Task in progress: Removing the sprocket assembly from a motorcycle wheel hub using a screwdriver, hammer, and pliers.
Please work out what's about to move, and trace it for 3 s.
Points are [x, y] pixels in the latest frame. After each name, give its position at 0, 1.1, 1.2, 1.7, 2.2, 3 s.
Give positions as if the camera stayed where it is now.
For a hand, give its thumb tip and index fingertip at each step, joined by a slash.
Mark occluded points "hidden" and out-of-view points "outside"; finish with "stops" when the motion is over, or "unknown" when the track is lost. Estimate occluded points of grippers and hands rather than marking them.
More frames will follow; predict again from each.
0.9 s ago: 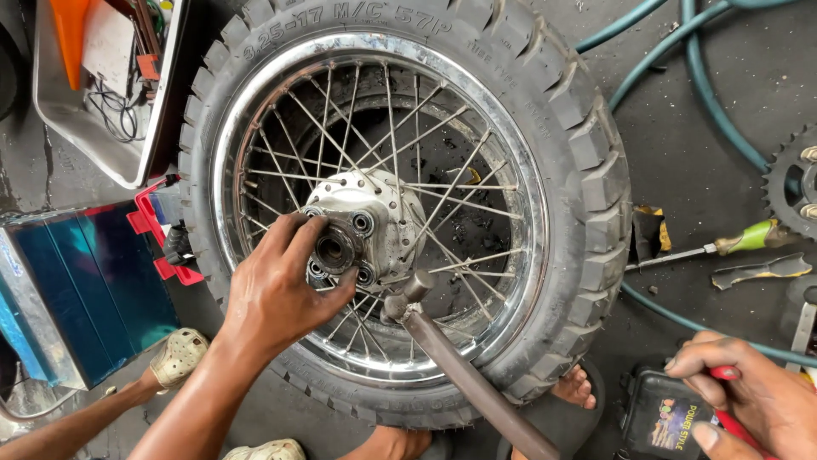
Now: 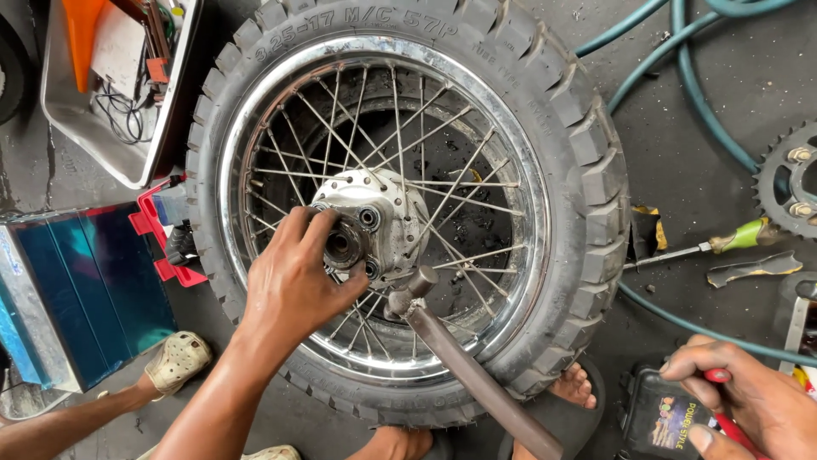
red-handled pliers: [724, 414] [731, 423] [728, 421] [728, 420] [730, 419] [735, 395]
left hand: [362, 265]/[332, 218] [354, 279]/[349, 216] [356, 276]/[343, 217] [353, 278]/[354, 216] [355, 273]/[341, 223] [358, 268]/[339, 224]
right hand: [685, 417]/[667, 378] [695, 429]/[677, 382] [693, 421]/[675, 379] [690, 419]/[674, 379] [690, 424]/[674, 383] [693, 405]/[684, 345]

